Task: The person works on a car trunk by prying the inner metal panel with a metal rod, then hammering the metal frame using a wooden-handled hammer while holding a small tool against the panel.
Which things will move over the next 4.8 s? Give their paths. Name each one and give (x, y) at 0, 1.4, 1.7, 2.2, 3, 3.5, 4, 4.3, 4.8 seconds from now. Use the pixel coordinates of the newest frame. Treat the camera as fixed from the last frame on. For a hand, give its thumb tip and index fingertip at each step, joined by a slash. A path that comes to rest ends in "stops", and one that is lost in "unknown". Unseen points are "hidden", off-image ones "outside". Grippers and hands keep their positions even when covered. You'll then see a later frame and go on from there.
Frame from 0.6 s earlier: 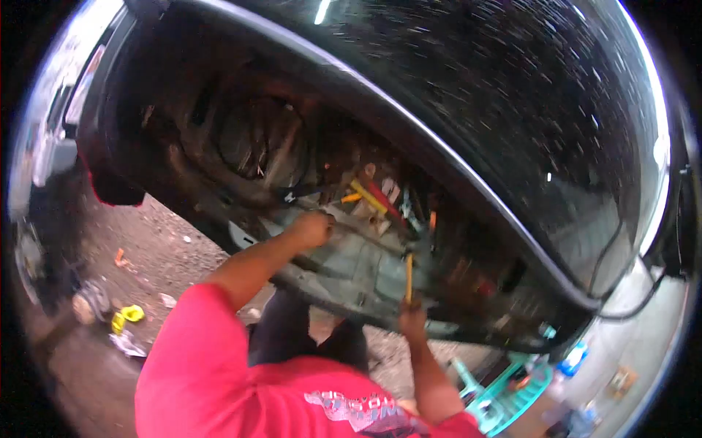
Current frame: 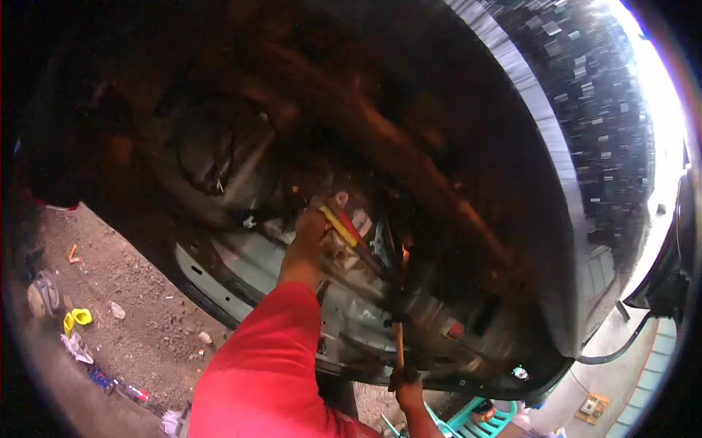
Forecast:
wooden-handled hammer: (399, 344) (363, 334) (353, 312) (352, 294) (319, 341) (345, 315) (319, 333) (363, 289) (296, 356)
yellow-handled screwdriver: hidden (229, 360) (230, 354) (236, 348) (266, 362) (262, 368) (262, 367) (259, 362) (258, 362)
left hand: (324, 231)/(318, 223) (241, 350)/(245, 347) (250, 344)/(255, 342) (254, 341)/(255, 344) (270, 349)/(270, 344) (269, 357)/(255, 350) (268, 353)/(253, 346) stops
right hand: (394, 372)/(394, 378) (373, 369)/(373, 364) (368, 352)/(368, 320) (363, 336)/(363, 298) (339, 367)/(327, 337) (362, 337)/(367, 302) (342, 360)/(326, 341) (369, 321)/(362, 294) (337, 352)/(328, 328)

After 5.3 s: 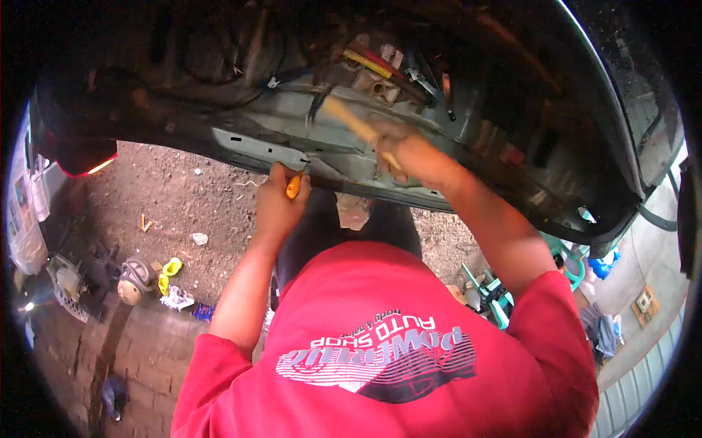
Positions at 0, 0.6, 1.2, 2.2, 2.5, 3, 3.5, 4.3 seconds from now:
wooden-handled hammer: (353, 124) (360, 107) (334, 155) (378, 114) (408, 151) (314, 232) (340, 179) (418, 113)
yellow-handled screwdriver: (294, 185) (294, 186) (296, 185) (282, 191) (284, 181) (208, 250) (216, 277) (330, 95)
left hand: (307, 178)/(292, 175) (307, 177)/(290, 175) (306, 178)/(290, 177) (297, 181)/(281, 180) (298, 175)/(282, 174) (219, 238)/(209, 243) (227, 269)/(217, 273) (316, 128)/(321, 76)
right hand: (373, 153)/(360, 138) (374, 140)/(365, 120) (358, 169)/(346, 157) (398, 161)/(387, 132) (417, 188)/(421, 175) (343, 230)/(347, 211) (350, 197)/(359, 191) (450, 180)/(471, 157)

